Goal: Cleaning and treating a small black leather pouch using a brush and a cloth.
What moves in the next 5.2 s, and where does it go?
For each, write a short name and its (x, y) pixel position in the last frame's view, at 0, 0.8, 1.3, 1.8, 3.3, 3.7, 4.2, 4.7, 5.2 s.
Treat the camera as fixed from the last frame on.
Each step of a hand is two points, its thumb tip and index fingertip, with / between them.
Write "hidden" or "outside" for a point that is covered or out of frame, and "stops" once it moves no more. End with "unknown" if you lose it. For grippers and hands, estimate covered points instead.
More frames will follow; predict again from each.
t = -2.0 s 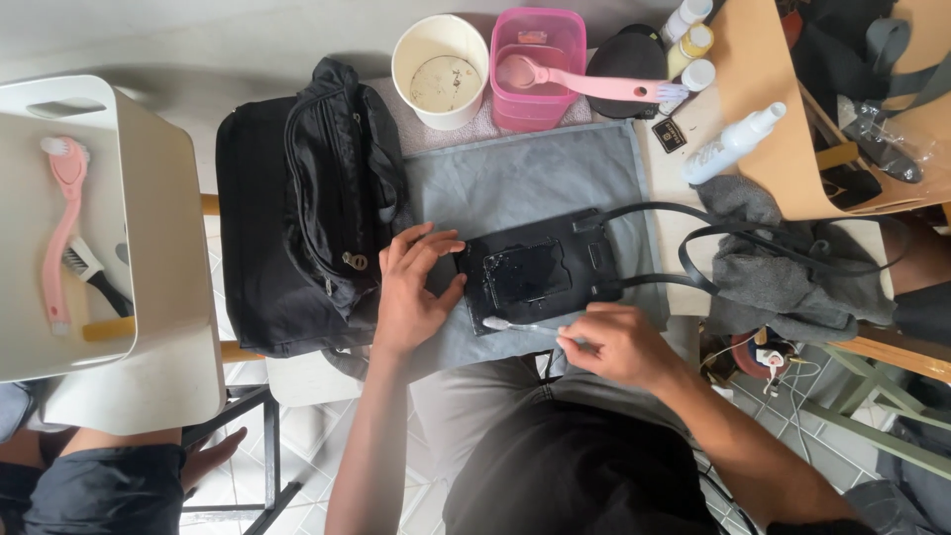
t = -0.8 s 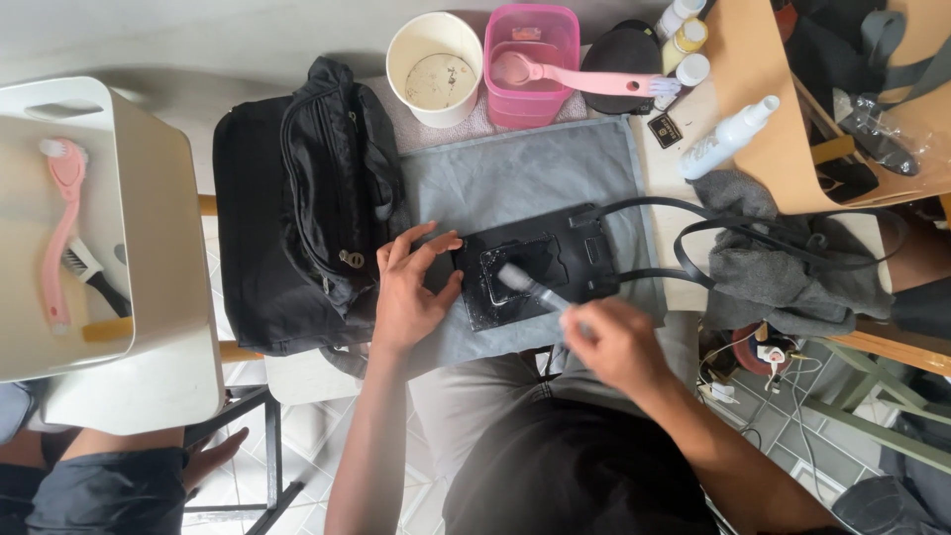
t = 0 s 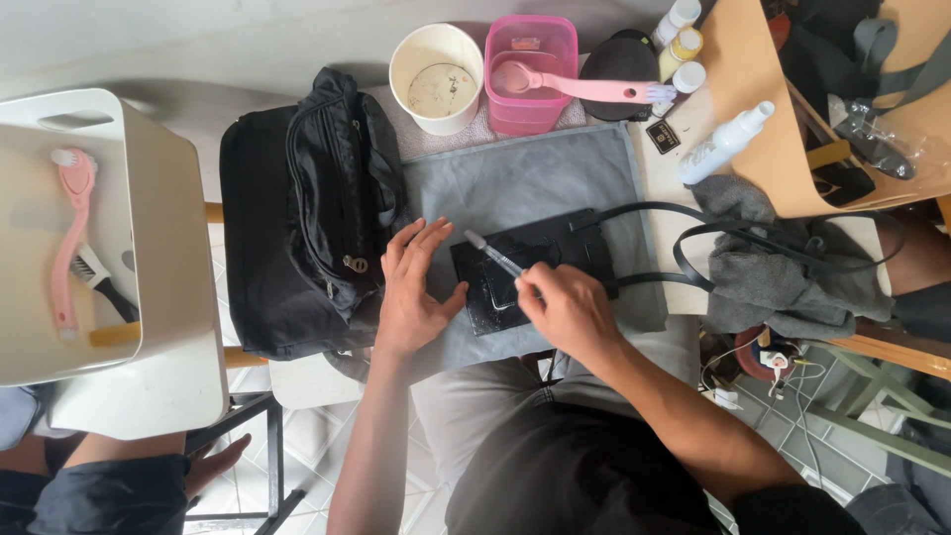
clear-handled toothbrush: (504, 263) (545, 261) (524, 277) (530, 310) (540, 305) (527, 310) (570, 310) (559, 338) (607, 309)
right hand: (522, 282)/(530, 289) (564, 285)/(573, 293) (543, 298)/(551, 307) (552, 331)/(559, 335) (561, 326)/(571, 335) (554, 328)/(565, 337) (591, 339)/(597, 348) (581, 359)/(585, 361) (630, 335)/(633, 344)

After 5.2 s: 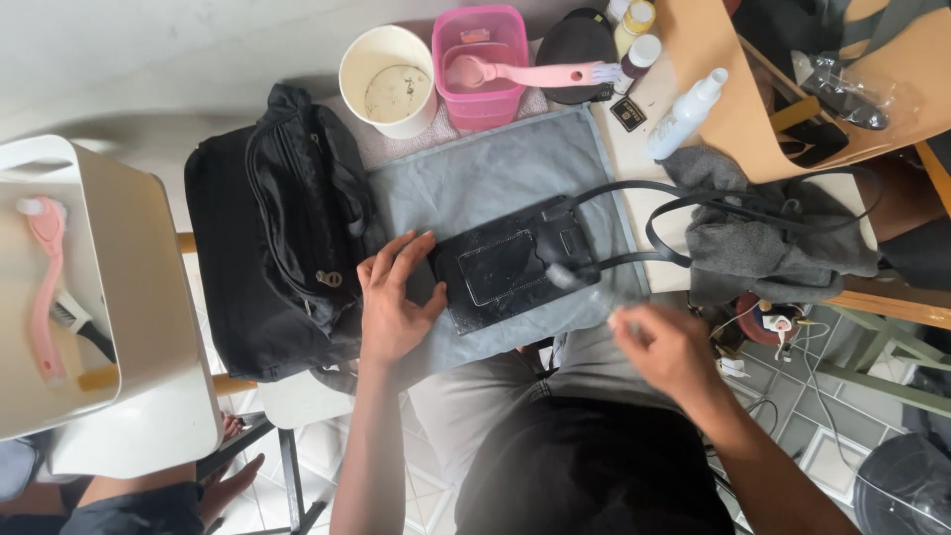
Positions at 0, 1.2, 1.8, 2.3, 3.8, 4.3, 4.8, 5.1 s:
clear-handled toothbrush: (590, 294) (518, 95) (542, 95) hidden (575, 245) (571, 235) stops
pale blue spray bottle: (685, 116) (685, 116) (685, 116) (685, 116) (685, 116) (685, 116) (653, 265) (601, 280)
left hand: (442, 285)/(430, 236) (446, 292)/(431, 238) (445, 298)/(431, 238) (484, 349)/(452, 243) (486, 338)/(465, 236) (497, 338)/(458, 240) (439, 280)/(432, 240) (417, 269)/(413, 256)
right hand: (616, 318)/(619, 326) (537, 97)/(555, 90) (553, 88)/(562, 93) unknown

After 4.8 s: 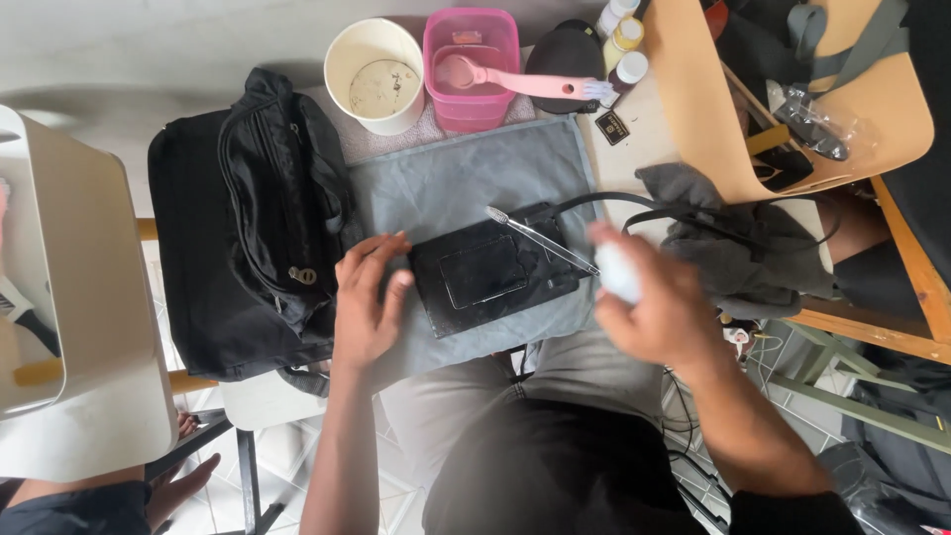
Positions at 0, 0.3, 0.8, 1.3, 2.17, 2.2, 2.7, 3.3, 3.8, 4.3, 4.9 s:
clear-handled toothbrush: (542, 241) (542, 241) (542, 241) (542, 241) (539, 229) (538, 229) (528, 308) (555, 284) (560, 259) (551, 243) (499, 275)
pale blue spray bottle: (618, 272) (568, 284) (637, 249) (679, 115) (645, 122) stops
left hand: (408, 276)/(403, 236) (386, 264)/(382, 251) (386, 301)/(376, 271) (420, 302)/(401, 267) (462, 352)/(438, 237) stops
right hand: (606, 284)/(617, 223) (568, 301)/(543, 255) (609, 257)/(644, 198) (648, 121)/(709, 82) (565, 251)/(563, 231) (566, 251)/(563, 231) (553, 328)/(558, 324) (568, 320)/(574, 332) (565, 302)/(572, 314) (554, 284)/(560, 289) (528, 292)/(534, 298)

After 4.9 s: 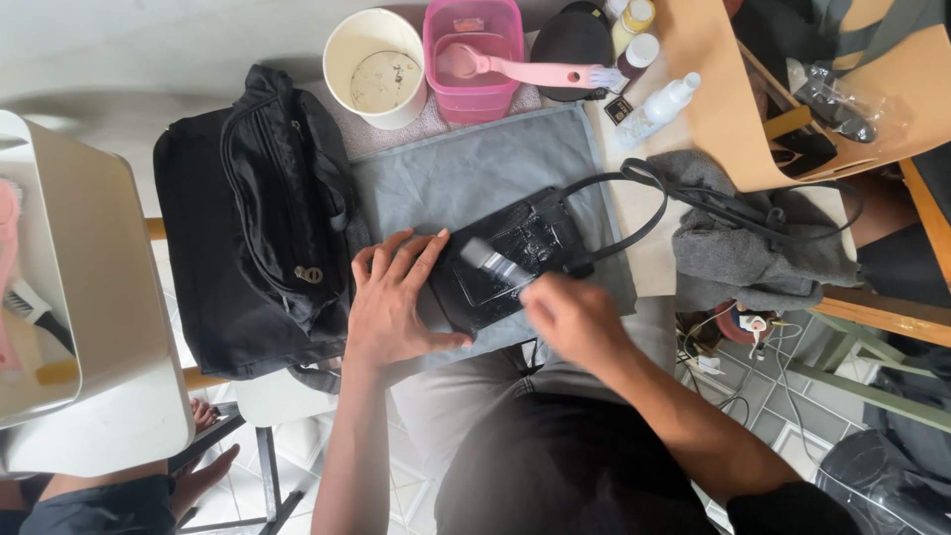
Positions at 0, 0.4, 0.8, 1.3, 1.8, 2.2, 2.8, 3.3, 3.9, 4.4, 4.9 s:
clear-handled toothbrush: (508, 272) (502, 255) (479, 269) (479, 281) (492, 314) (521, 316) (518, 296) (513, 299) (513, 311) (530, 288) (591, 275)
left hand: (468, 346)/(445, 231) (472, 345)/(431, 226) (475, 346)/(425, 225) (475, 347)/(427, 224) (474, 348)/(432, 223) (472, 346)/(433, 225) (472, 343)/(434, 224) (471, 343)/(436, 224) (473, 345)/(437, 225) (473, 345)/(437, 226) (161, 383)/(93, 399)
right hand: (538, 288)/(545, 294) (510, 291)/(517, 296) (491, 301)/(504, 307) (502, 298)/(514, 303) (523, 315)/(533, 321) (552, 322)/(565, 332) (540, 324)/(545, 327) (535, 323)/(544, 329) (535, 333)/(543, 334) (551, 317)/(557, 322) (608, 309)/(618, 312)

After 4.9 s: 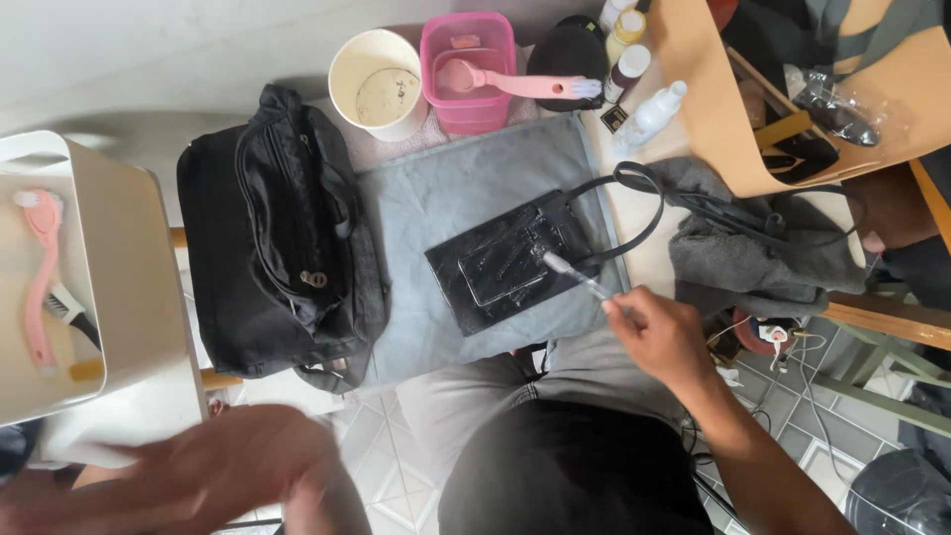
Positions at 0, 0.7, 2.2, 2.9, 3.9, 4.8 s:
clear-handled toothbrush: (584, 281) (592, 293) (619, 279) (603, 288) (619, 245) (573, 251)
small black leather pouch with strap: (511, 263) (514, 264) (523, 264) stops
left hand: (169, 380)/(107, 392) (517, 223)/(517, 195) (508, 250)/(521, 204) stops
right hand: (603, 315)/(613, 319) (608, 329)/(612, 339) (641, 307)/(647, 310) (633, 304)/(637, 304) (632, 276)/(637, 279) (600, 265)/(612, 268)

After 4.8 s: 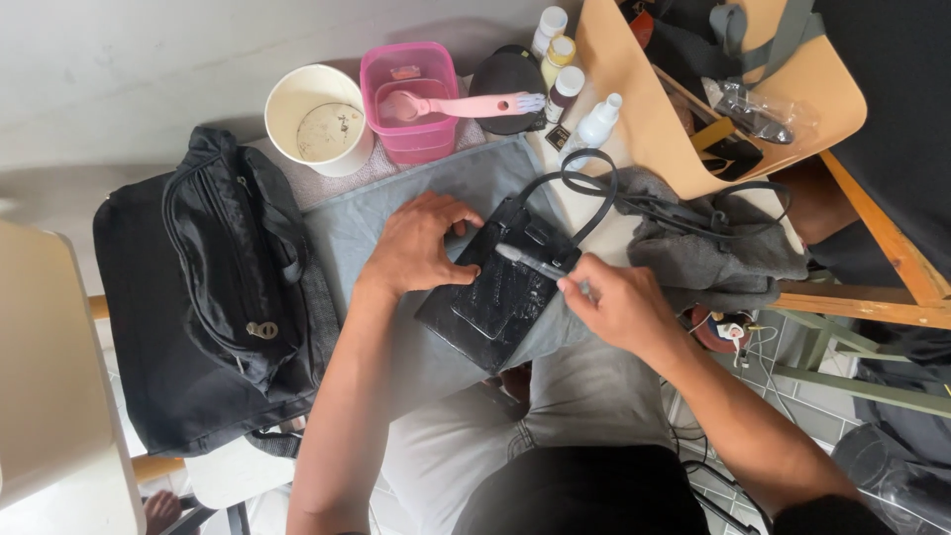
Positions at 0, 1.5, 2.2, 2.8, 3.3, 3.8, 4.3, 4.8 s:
clear-handled toothbrush: (541, 267) (532, 235) (530, 244) (540, 292) (560, 296) (594, 266) (574, 244) (556, 246)
right hand: (569, 278)/(582, 280) (555, 250)/(567, 251) (551, 272)/(560, 269) (576, 303)/(586, 305) (596, 308)/(605, 309) (613, 296)/(620, 294) (598, 266)/(607, 266) (579, 274)/(589, 276)

